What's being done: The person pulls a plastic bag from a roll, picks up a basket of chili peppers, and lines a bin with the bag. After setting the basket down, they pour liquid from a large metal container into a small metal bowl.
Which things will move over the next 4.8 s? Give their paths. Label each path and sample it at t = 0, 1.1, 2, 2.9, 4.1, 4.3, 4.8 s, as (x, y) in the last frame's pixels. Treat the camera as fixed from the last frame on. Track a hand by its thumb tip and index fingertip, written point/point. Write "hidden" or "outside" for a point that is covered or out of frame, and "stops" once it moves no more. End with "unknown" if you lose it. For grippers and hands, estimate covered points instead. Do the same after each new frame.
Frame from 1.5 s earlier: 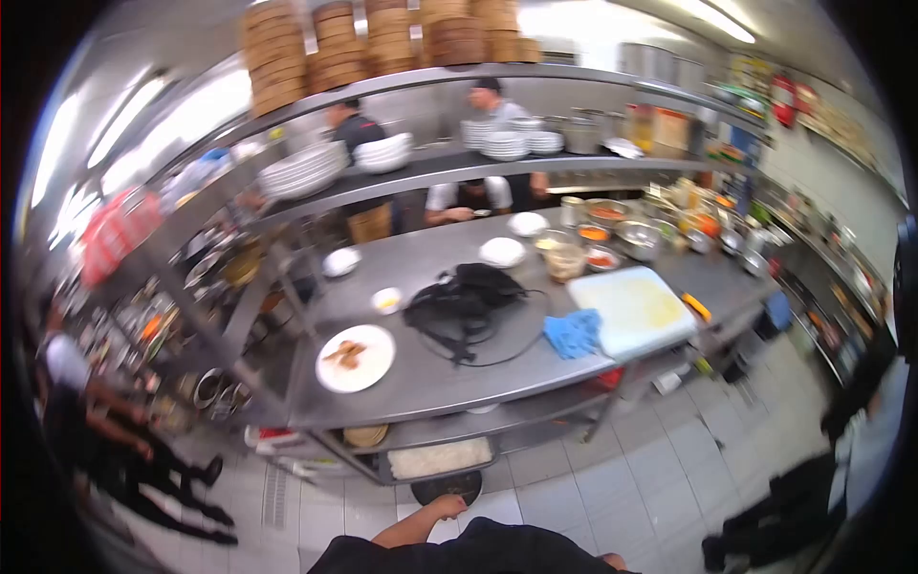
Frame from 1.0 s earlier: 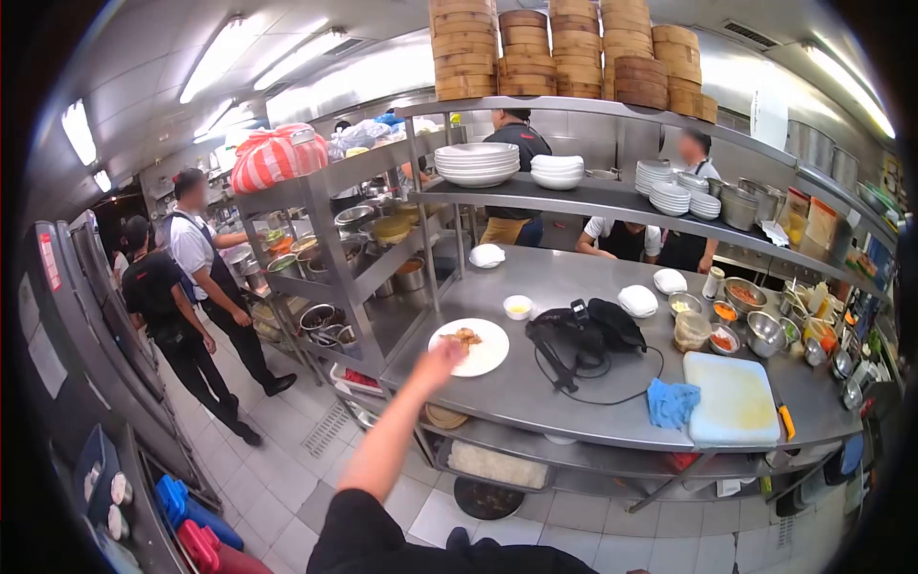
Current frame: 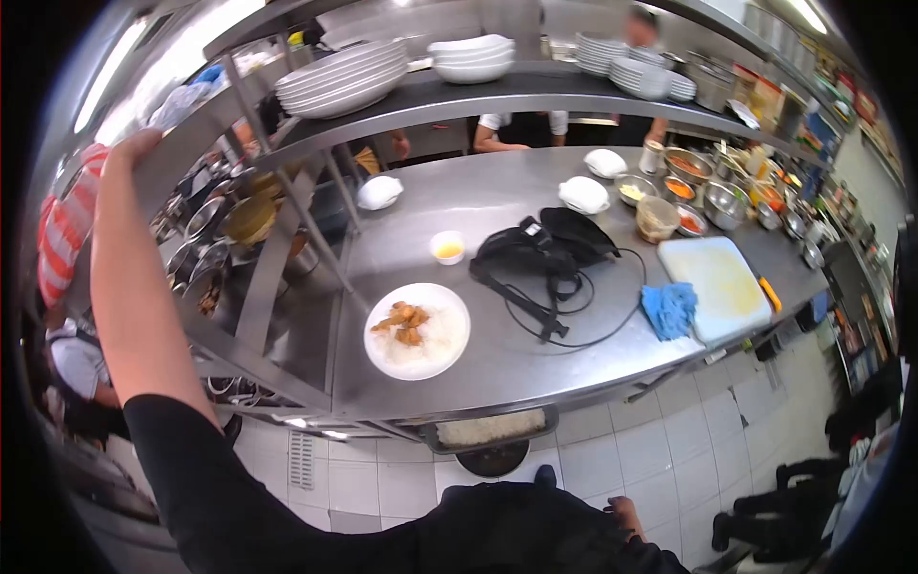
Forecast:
roll of clear plastic bags: hidden (411, 306) (468, 448) (475, 450) (449, 476) (449, 473) (438, 478)
clear plastic bag: hidden hidden hidden (495, 438) (603, 424) (618, 424) (626, 443)
left hand: (159, 137)/(160, 144) (382, 237)/(415, 233) (465, 428)/(484, 410) (464, 427)/(487, 422) (428, 457)/(447, 454) (435, 458)/(452, 456) (426, 459)/(442, 457)
right hand: (604, 500)/(606, 497) (535, 384)/(526, 357) (490, 456)/(469, 437) (499, 436)/(503, 432) (837, 252)/(825, 256) (871, 247)/(863, 253) unknown

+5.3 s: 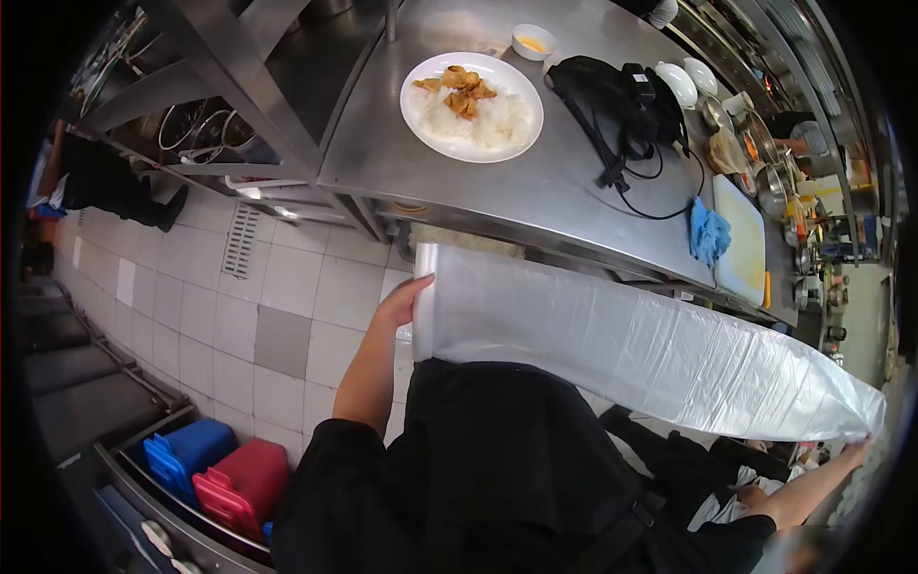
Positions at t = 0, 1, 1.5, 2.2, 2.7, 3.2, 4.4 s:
roll of clear plastic bags: (425, 301) (422, 292) (319, 380) (497, 245) hidden hidden hidden
clear plastic bag: (653, 352) (649, 337) (634, 420) (609, 361) (626, 319) hidden (476, 383)
left hand: (432, 271)/(445, 275) (431, 257)/(443, 263) (334, 356)/(326, 352) (494, 287)/(491, 215) unknown
right hand: (874, 425)/(871, 423) (661, 438)/(665, 439) (790, 470)/(786, 467) (743, 353)/(739, 354) (767, 306)/(750, 312) unknown

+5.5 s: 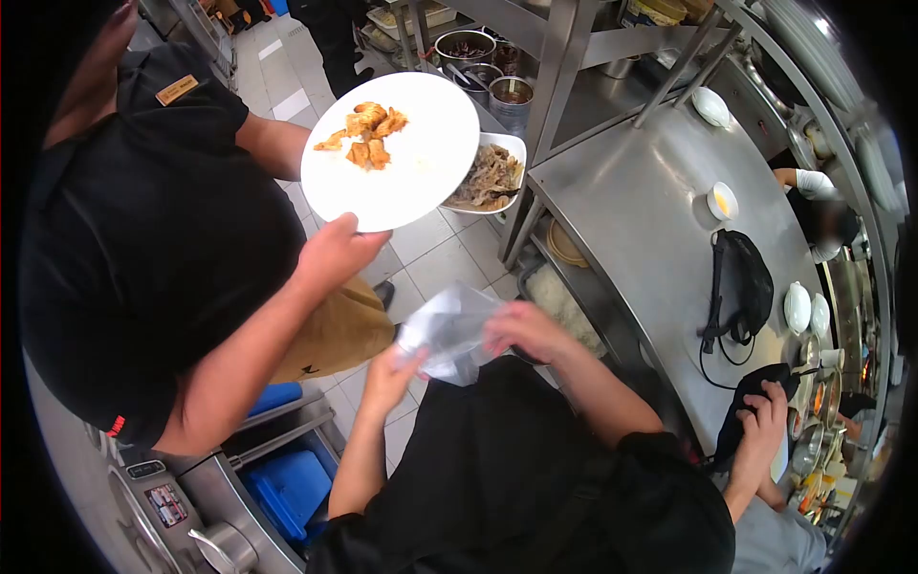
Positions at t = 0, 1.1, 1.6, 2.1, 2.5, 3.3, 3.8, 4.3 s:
clear plastic bag: (450, 333) (327, 425) (274, 414) (226, 358) (190, 303) (207, 313) (224, 331) (284, 336)
left hand: (428, 355)/(426, 345) (303, 446)/(287, 432) (224, 412)/(230, 404) (171, 347)/(177, 337) (152, 289)/(160, 279) (214, 317)/(220, 291) (208, 301)/(199, 272) (251, 336)/(262, 328)
right hand: (485, 328)/(480, 332) (365, 412)/(372, 406) (322, 408)/(320, 410) (224, 370)/(216, 322) (210, 318)/(221, 305) (199, 320)/(202, 324) (250, 355)/(254, 356) (297, 361)/(306, 359)

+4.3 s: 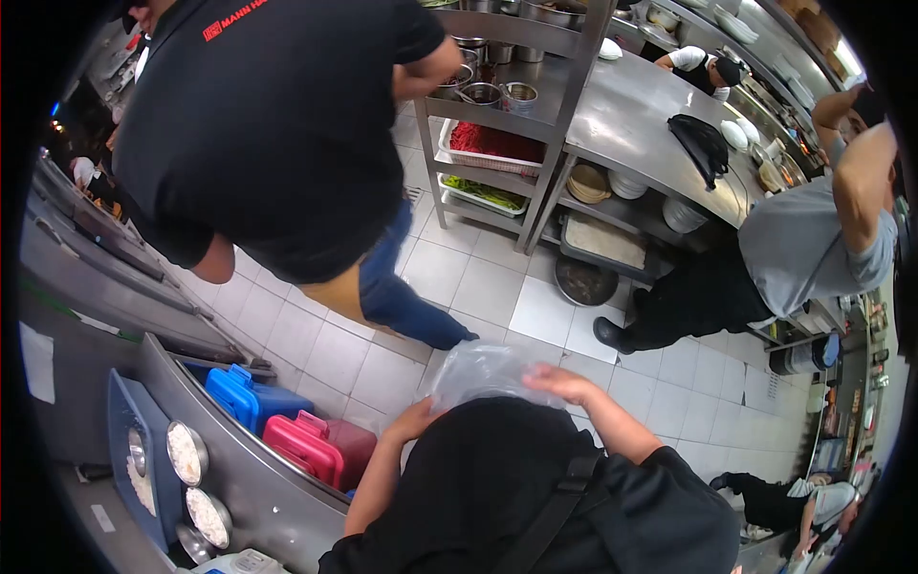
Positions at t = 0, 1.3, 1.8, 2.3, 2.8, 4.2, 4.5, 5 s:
clear plastic bag: (485, 373) (322, 143) (352, 125) (375, 115) (386, 116) (275, 218) (204, 222) (160, 207)
white basket of red chili peppers: (492, 146) (492, 146) (492, 146) (474, 144) (458, 143) (326, 205) (245, 212) (178, 205)
left hand: (442, 407)/(438, 398) (321, 118)/(326, 126) (371, 105)/(370, 115) (420, 97)/(418, 107) (420, 105)/(421, 108) (276, 201)/(277, 202) (199, 210)/(200, 212) (149, 209)/(150, 211)
right hand: (529, 371)/(526, 369) (388, 132)/(399, 126) (432, 119)/(445, 118) (428, 118)/(438, 113) (399, 113)/(407, 115) (326, 181)/(327, 185) (244, 184)/(247, 188) (176, 184)/(177, 186)

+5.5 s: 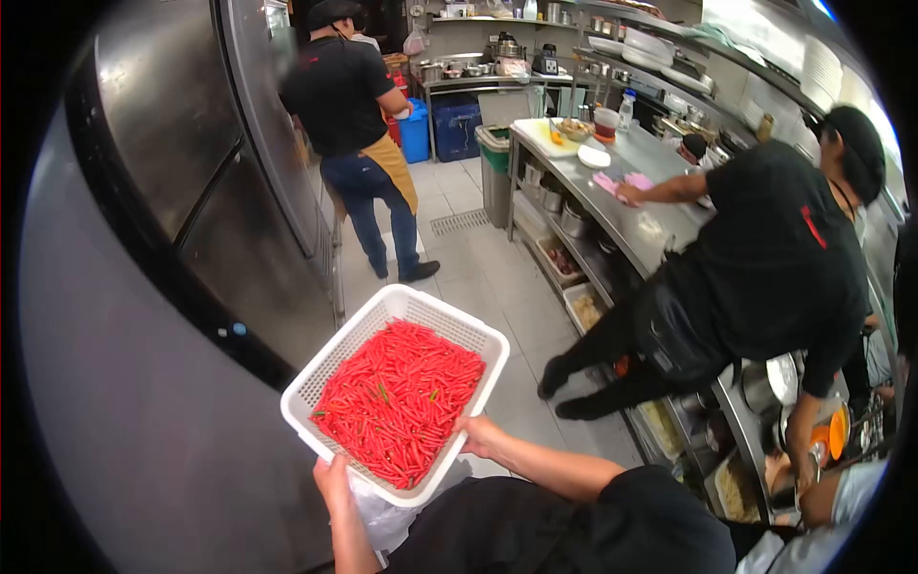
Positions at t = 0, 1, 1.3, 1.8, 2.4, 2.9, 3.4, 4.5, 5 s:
clear plastic bag: (384, 517) (468, 160) (481, 149) (475, 138) (457, 124) (435, 124) (425, 101) (506, 74) (548, 82)
white basket of red chili peppers: (397, 396) (496, 134) (511, 129) (504, 121) (481, 107) (457, 110) (445, 91) (531, 77) (571, 83)
left hand: (330, 448)/(326, 435) (463, 137)/(461, 137) (480, 128)/(478, 129) (474, 118)/(473, 121) (455, 106)/(454, 107) (432, 110)/(431, 110) (424, 89)/(421, 89) (517, 72)/(518, 74) (558, 80)/(559, 82)
right hand: (438, 421)/(434, 417) (516, 164)/(513, 165) (530, 156)/(525, 158) (522, 145)/(518, 147) (502, 129)/(498, 132) (473, 125)/(471, 127) (458, 99)/(456, 101) (531, 88)/(532, 90) (571, 93)/(572, 96)

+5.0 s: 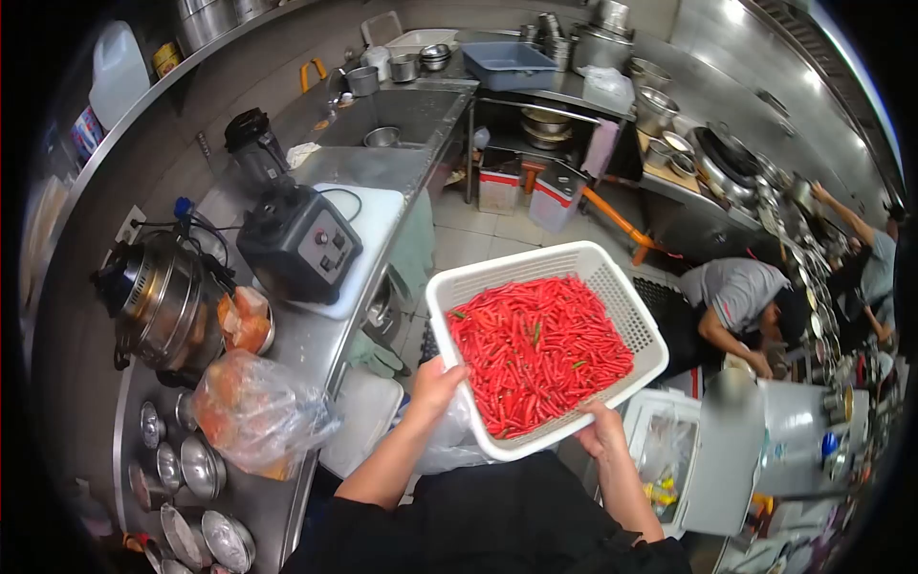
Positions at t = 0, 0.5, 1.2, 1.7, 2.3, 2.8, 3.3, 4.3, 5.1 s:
clear plastic bag: (453, 442) (477, 237) (435, 165) (438, 156) (446, 140) (464, 132) (427, 178) (421, 189) (425, 199)
white basket of red chili peppers: (542, 350) (493, 151) (386, 130) (375, 145) (379, 137) (385, 119) (377, 151) (371, 171) (357, 188)
blue-gray plastic bin: (509, 65) (509, 65) (509, 65) (509, 65) (509, 65) (509, 65) (509, 65) (509, 65) (494, 49)
left hand: (466, 368)/(468, 359) (455, 191)/(453, 189) (409, 160)/(409, 165) (424, 156)/(426, 159) (438, 130)/(439, 139) (450, 111)/(453, 118) (384, 174)/(395, 181) (371, 173)/(368, 179) (366, 181)/(361, 189)
right hand: (584, 402)/(580, 390) (544, 180)/(537, 180) (430, 121)/(425, 128) (392, 123)/(388, 130) (386, 112)/(389, 117) (460, 114)/(456, 120) (424, 110)/(425, 111) (535, 69)/(537, 81) (504, 55)/(504, 58)

